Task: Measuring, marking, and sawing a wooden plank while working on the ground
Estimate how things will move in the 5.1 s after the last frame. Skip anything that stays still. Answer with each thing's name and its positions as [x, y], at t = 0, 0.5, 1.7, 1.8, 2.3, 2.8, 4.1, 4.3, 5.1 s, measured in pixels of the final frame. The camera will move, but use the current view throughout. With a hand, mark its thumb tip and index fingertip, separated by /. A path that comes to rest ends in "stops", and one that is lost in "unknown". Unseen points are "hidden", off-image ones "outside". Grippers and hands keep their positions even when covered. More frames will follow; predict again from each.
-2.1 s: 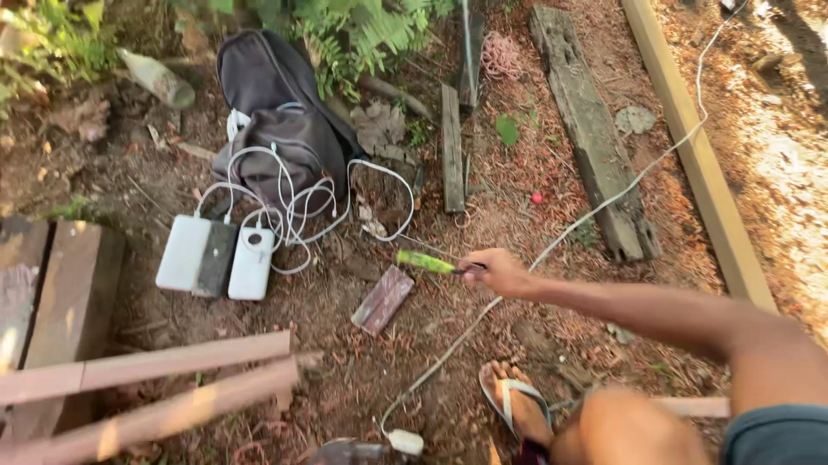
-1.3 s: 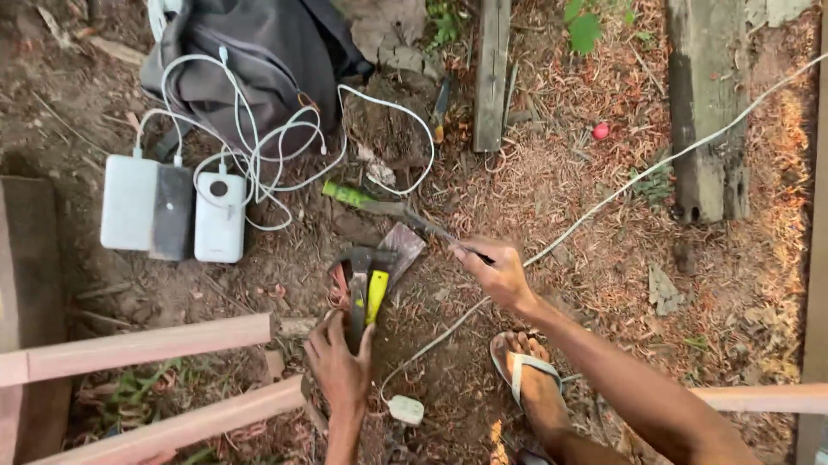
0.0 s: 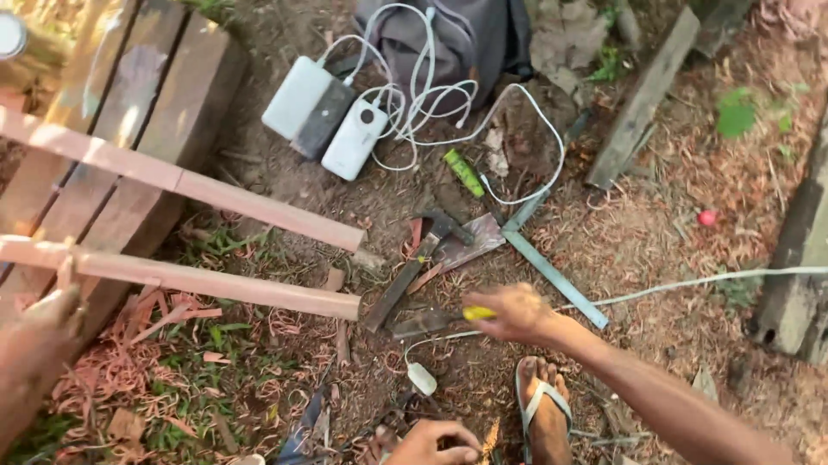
yellow-handled chisel: [453, 316] [451, 360] [428, 371] [429, 371] [431, 378] [431, 378] [436, 364] [423, 351] [422, 348]
left hand: [476, 443]/[476, 441] [408, 337]/[421, 317] [394, 359]/[403, 339] [399, 354]/[404, 336] [404, 350]/[404, 325] [409, 338]/[406, 339] [407, 353]/[403, 331] [402, 361]/[399, 333] [412, 357]/[404, 329]
right hand: [474, 323]/[468, 309] [459, 372]/[448, 381] [436, 358]/[422, 384] [435, 357]/[427, 387] [435, 356]/[416, 377] [433, 361]/[423, 387] [438, 357]/[421, 372] [437, 360]/[418, 345] [433, 355]/[415, 324]

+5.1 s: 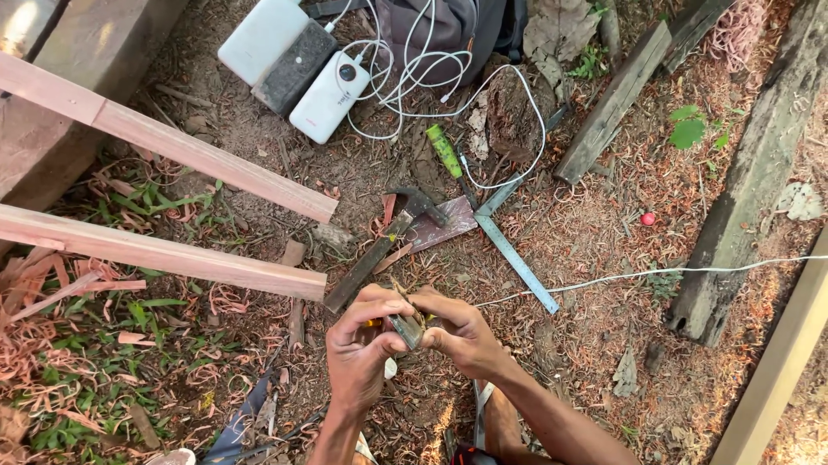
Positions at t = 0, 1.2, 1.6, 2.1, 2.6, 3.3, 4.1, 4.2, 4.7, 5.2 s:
claw hammer: [380, 248] [380, 248] [380, 248] [388, 235] [384, 260] [337, 347] stops
yellow-handled chisel: [409, 331] [393, 336] [404, 333] [503, 331] [522, 312] [525, 305] [480, 339] [484, 346] [488, 339] [472, 323]
flat reddish sharpening stone: [442, 223] [442, 223] [442, 223] [442, 223] [442, 223] [435, 246] [416, 289] [415, 290] [414, 285] [416, 283]
yellow pencil: [374, 323] [356, 323] [361, 333] hidden hidden hidden hidden hidden hidden hidden
left hand: [407, 341]/[398, 310] [376, 344]/[382, 321] [378, 341]/[386, 324] [418, 264]/[403, 241] [391, 271]/[377, 261] [421, 261]/[410, 258] [400, 301]/[388, 305] stops
right hand: [423, 338]/[399, 304] [406, 338]/[393, 303] [419, 343]/[400, 324] [494, 305]/[491, 292] [510, 289]/[510, 279] [504, 293]/[510, 273] [431, 316]/[429, 294] [439, 323]/[435, 301] [433, 317]/[429, 295] [425, 308]/[422, 286]

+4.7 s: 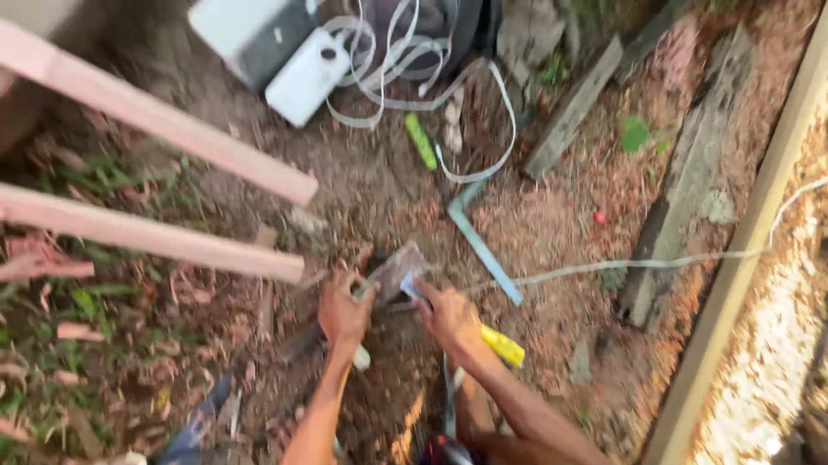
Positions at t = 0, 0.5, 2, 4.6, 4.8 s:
yellow-handled chisel: [466, 323] [451, 308] [456, 335] outside outside
right hand: [413, 303]/[409, 282] [404, 294]/[402, 273] [411, 309]/[412, 292] outside outside

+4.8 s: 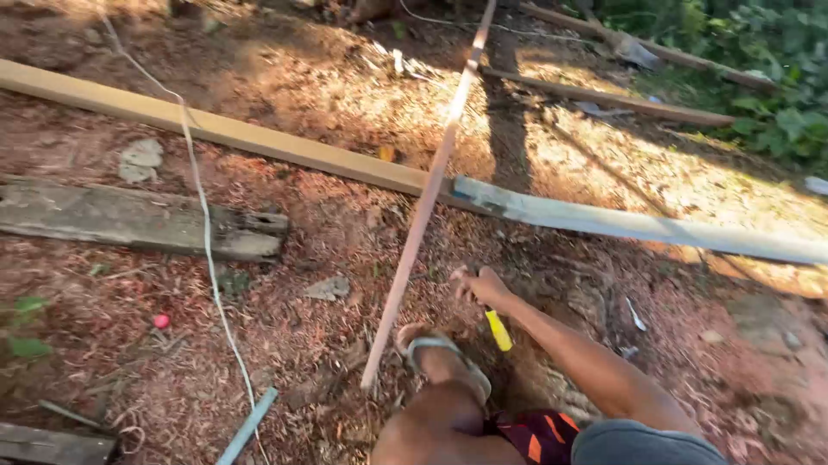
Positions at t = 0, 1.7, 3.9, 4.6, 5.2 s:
metal try square: [247, 428] hidden hidden [419, 151] [321, 204]
claw hammer: hidden [287, 264] [294, 124] [301, 100] [301, 100]
yellow-handled chisel: [489, 314] [359, 206] stops
long thin pinkish wooden strip: [428, 196] [428, 196] [428, 196] [348, 168] [334, 128]
right hand: [455, 268]/[451, 278] [331, 233]/[336, 240] [290, 186]/[286, 191] [388, 120]/[385, 133] [330, 166]/[329, 168]

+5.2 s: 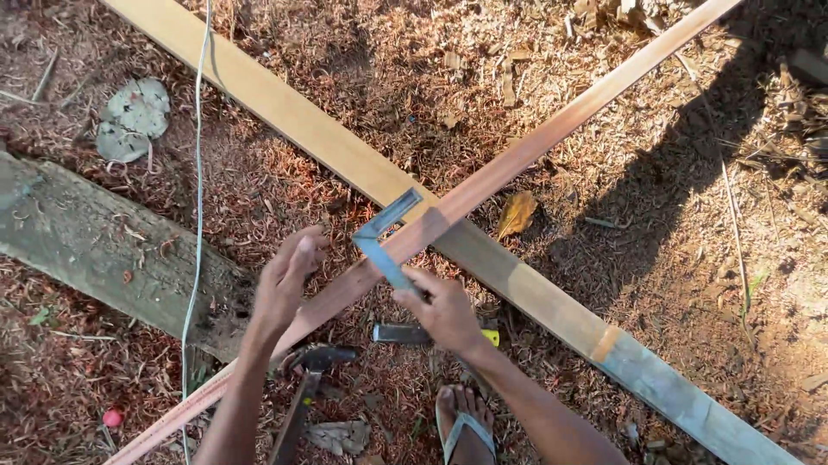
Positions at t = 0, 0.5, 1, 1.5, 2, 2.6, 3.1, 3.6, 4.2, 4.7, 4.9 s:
metal try square: [382, 258] [379, 297] [387, 294] [388, 294] [384, 292] [388, 295] [390, 297] [388, 296] [441, 243] [379, 274] [381, 290]
long thin pinkish wooden strip: [437, 220] [437, 220] [437, 220] [437, 220] [437, 220] [437, 220] [437, 220] [437, 220] [448, 218] [422, 232] [418, 233]
yellow pencil: hidden hidden [481, 288] [422, 274] [378, 252] hidden hidden hidden hidden hidden hidden
left hand: [306, 240]/[322, 232] [362, 244]/[374, 238] [368, 236]/[375, 231] [368, 237]/[375, 230] [369, 237]/[378, 228] [370, 235]/[376, 227] [370, 237]/[376, 228] [365, 236]/[374, 230] [370, 302]/[345, 274] [351, 222]/[353, 213] [366, 232]/[367, 229]
right hand: [394, 299]/[396, 276] [414, 296]/[409, 284] [484, 263]/[462, 268] [414, 278]/[411, 266] [373, 262]/[370, 256] [376, 260]/[369, 256] [373, 259]/[367, 258] [423, 311]/[412, 307] [451, 285]/[453, 278] [401, 313]/[399, 304] [402, 329]/[397, 317]

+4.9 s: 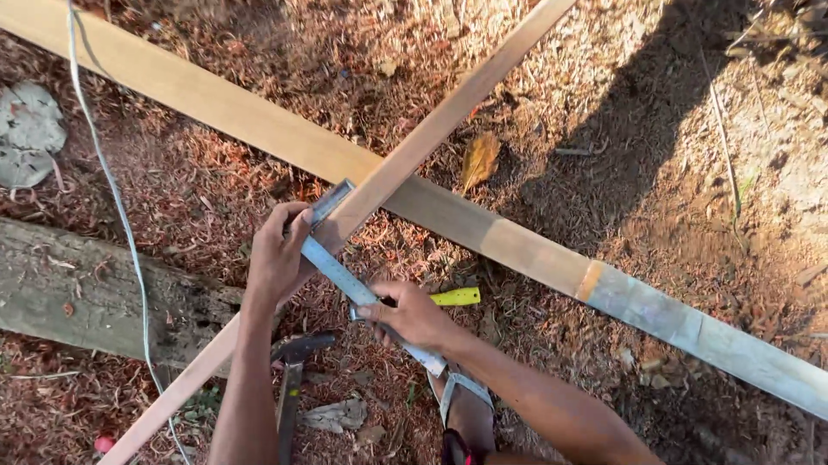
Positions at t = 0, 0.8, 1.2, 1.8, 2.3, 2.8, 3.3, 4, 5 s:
metal try square: [339, 275] [343, 284] [339, 278] [328, 273] [337, 284] [327, 275] [384, 209] [325, 274] [332, 271]
long thin pinkish wooden strip: [358, 209] [349, 218] [349, 218] [349, 218] [349, 218] [349, 218] [365, 202] [351, 205] [338, 219]
yellow pencil: hidden [409, 278] [392, 269] hidden hidden hidden [434, 241] [362, 284] [377, 290]
left hand: [308, 216]/[311, 212] [310, 229]/[321, 224] [314, 226]/[324, 222] [319, 224]/[326, 223] [312, 225]/[318, 226] [291, 221]/[306, 220] [306, 282]/[301, 272] [294, 204]/[301, 194] [300, 206]/[307, 191]
right hand: [367, 313]/[363, 298] [397, 274]/[382, 253] [391, 273]/[378, 254] [323, 252]/[309, 244] [321, 247]/[311, 243] [372, 291]/[359, 280] [413, 258]/[412, 247] [343, 293]/[339, 285] [361, 295]/[355, 290]

